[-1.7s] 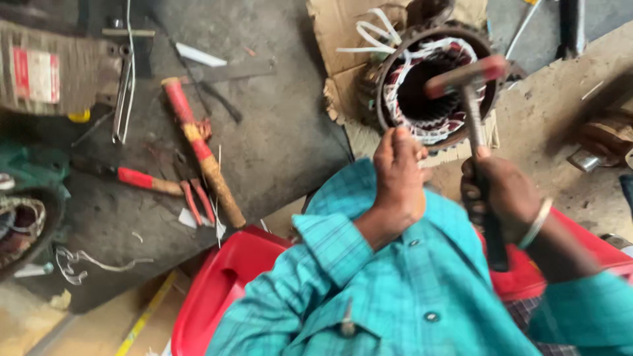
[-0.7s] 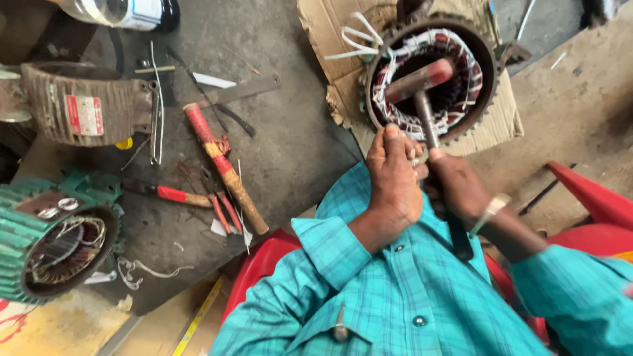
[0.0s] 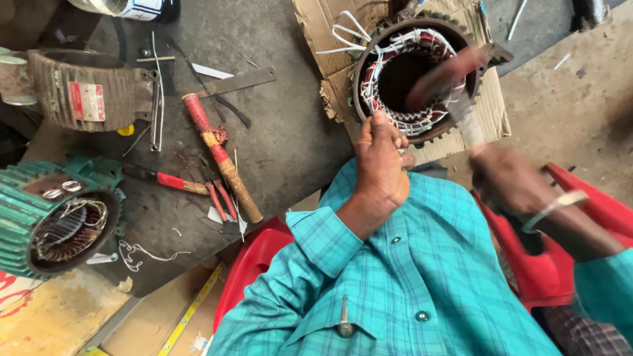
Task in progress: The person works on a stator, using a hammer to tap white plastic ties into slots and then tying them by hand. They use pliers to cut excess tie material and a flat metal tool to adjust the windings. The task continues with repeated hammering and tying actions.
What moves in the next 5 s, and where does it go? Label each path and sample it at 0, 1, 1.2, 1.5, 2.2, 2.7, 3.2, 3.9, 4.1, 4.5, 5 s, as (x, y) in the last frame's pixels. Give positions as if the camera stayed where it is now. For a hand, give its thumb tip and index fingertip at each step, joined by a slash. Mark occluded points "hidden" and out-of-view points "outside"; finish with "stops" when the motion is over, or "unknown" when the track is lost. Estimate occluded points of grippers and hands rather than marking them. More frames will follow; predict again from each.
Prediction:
red-headed hammer with black grip: (477, 143) (479, 148) (562, 26) outside (507, 2) stops
white tying string: hidden hidden hidden (373, 168) (375, 171) (349, 188) (381, 173) (402, 148) (383, 136) (393, 112) (388, 135)
left hand: (375, 114)/(389, 128) (355, 110)/(367, 131) (363, 145)/(372, 157) (369, 184)/(367, 183) (384, 201)/(376, 193) (341, 217)/(333, 210) (369, 156)/(353, 140) (383, 145)/(372, 135) (385, 144)/(378, 140) (382, 149)/(375, 143) (365, 147)/(375, 153)
right hand: (477, 146)/(483, 175) (471, 166)/(469, 182) (529, 77)/(535, 80) (498, 46)/(497, 37) (432, 152)/(429, 144) (373, 192)/(369, 185) (379, 198)/(384, 191) (418, 166)/(421, 157) (391, 128)/(388, 123) (390, 82)/(405, 87) (387, 63)/(389, 68)

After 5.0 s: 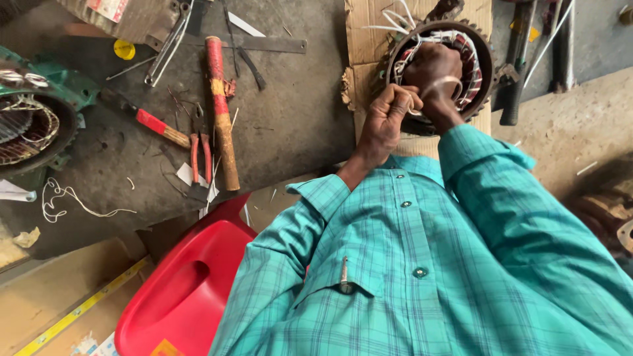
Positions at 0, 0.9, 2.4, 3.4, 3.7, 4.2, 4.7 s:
white tying string: (415, 111) (415, 97) (417, 98) (398, 104) (414, 90) (394, 108) (429, 88)
left hand: (408, 95)/(413, 107) (405, 101)/(410, 103) (406, 111)/(408, 115) (414, 144)/(412, 135) (409, 109)/(409, 118) (413, 84)/(412, 88) (443, 63)/(428, 59)
right hand: (421, 57)/(421, 62) (430, 87)/(440, 106) (427, 83)/(439, 84) (426, 64)/(431, 69) (435, 84)/(439, 80) (411, 119)/(421, 101) (429, 125)/(424, 136)

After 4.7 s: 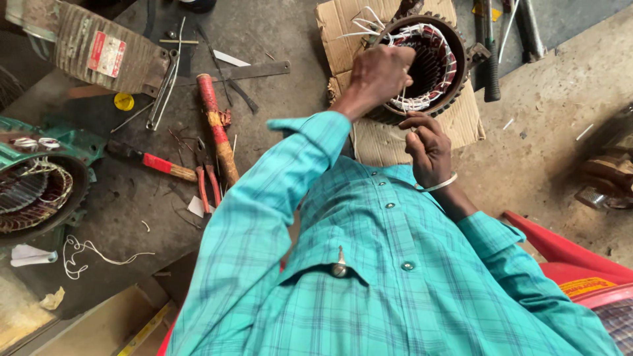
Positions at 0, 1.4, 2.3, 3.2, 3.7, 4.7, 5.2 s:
white tying string: (405, 101) (388, 95) (392, 97) (401, 99) (389, 121) (407, 112) (390, 107)
left hand: (414, 76)/(400, 75) (391, 97)/(383, 97) (404, 104)/(399, 100) (392, 131)/(381, 136) (392, 122)/(393, 141) (409, 115)/(412, 109) (398, 111)/(395, 108)
right hand: (410, 135)/(409, 146) (439, 93)/(430, 104) (410, 105)/(402, 85) (440, 42)/(446, 57) (412, 53)/(415, 67) (424, 113)/(416, 111) (405, 104)/(400, 84)

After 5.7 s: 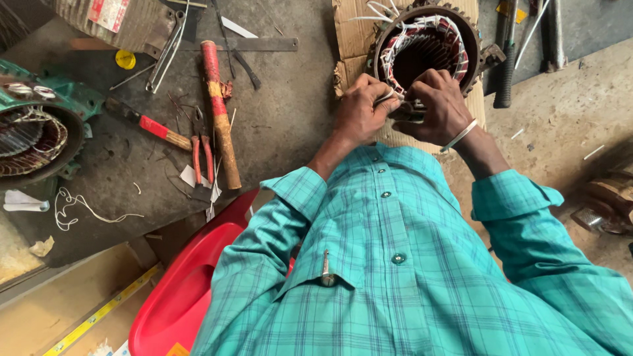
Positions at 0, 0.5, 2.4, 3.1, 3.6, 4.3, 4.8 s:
red-handled pliers: (201, 149) (201, 149) (201, 149) (191, 168) (232, 187) (579, 244) (546, 212)
white tying string: (396, 96) (393, 105) (285, 119) (285, 119) (285, 119) (285, 119) (280, 117)
left hand: (398, 101)/(392, 95) (382, 131)/(371, 131) (149, 129)/(133, 130) (186, 148)/(174, 141) (213, 193)/(194, 161) (381, 137)/(379, 118) (337, 165)/(329, 153)
right hand: (401, 123)/(411, 101) (444, 52)/(456, 61) (493, 152)/(499, 150) (382, 218)/(387, 222) (280, 230)/(274, 181) (546, 252)/(565, 245) (513, 234)/(511, 231)

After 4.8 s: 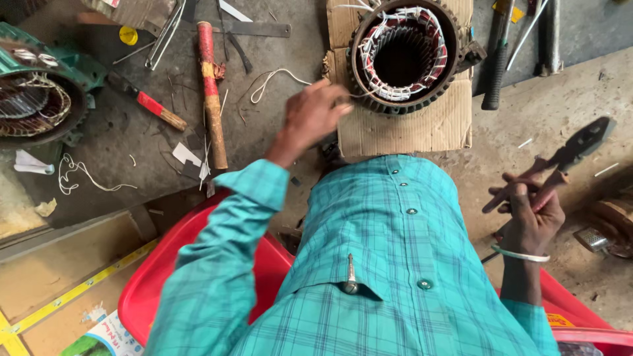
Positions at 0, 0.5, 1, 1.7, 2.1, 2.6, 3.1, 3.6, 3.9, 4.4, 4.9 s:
red-handled pliers: (556, 166) (525, 165) (552, 168) (543, 161) (459, 142) (429, 133) (410, 127) (410, 117) (407, 115) (399, 118) (405, 117)
white tying string: (295, 78) (299, 79) (300, 78) (293, 76) (302, 75) (303, 87) (307, 89) (309, 82) (308, 85) (311, 91) (318, 88)
left hand: (348, 111)/(341, 99) (393, 84)/(387, 86) (383, 90)/(385, 80) (322, 124)/(317, 114) (391, 87)/(382, 83) (402, 86)/(386, 93) (397, 81)/(387, 80) (391, 71)/(397, 68) (394, 76)/(384, 92) (394, 73)/(390, 93) (411, 73)/(399, 88)
right hand: (520, 184)/(518, 184) (500, 184)/(497, 178) (510, 186)/(508, 183) (507, 180)/(507, 173) (452, 173)/(447, 160) (442, 161)/(429, 149) (430, 150)/(405, 143) (434, 139)/(403, 131) (429, 139)/(401, 129) (414, 128)/(392, 143) (414, 126)/(399, 148)

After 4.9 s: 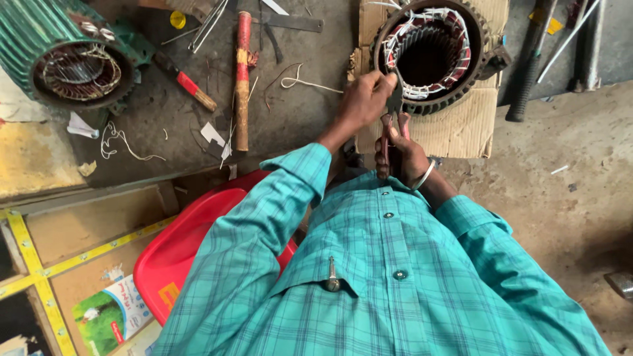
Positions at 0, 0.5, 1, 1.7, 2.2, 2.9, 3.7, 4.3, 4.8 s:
red-handled pliers: (395, 119) (392, 117) (392, 115) (401, 121) (582, 88) outside stops
white tying string: (315, 85) (308, 84) (314, 89) (303, 77) (233, 72) stops
left hand: (393, 75)/(383, 89) (377, 81)/(384, 77) (385, 76)/(380, 100) (285, 39)/(282, 46) (242, 129)/(232, 121) (319, 155)/(312, 143) (314, 115)/(314, 110) (324, 134)/(322, 131) (370, 264)/(367, 266)
right hand: (393, 126)/(379, 146) (391, 129)/(384, 144) (393, 133)/(375, 141) (401, 141)/(394, 152) (547, 108)/(558, 105) (519, 72)/(511, 56) (497, 100)/(504, 86) (462, 17)/(459, 11) outside

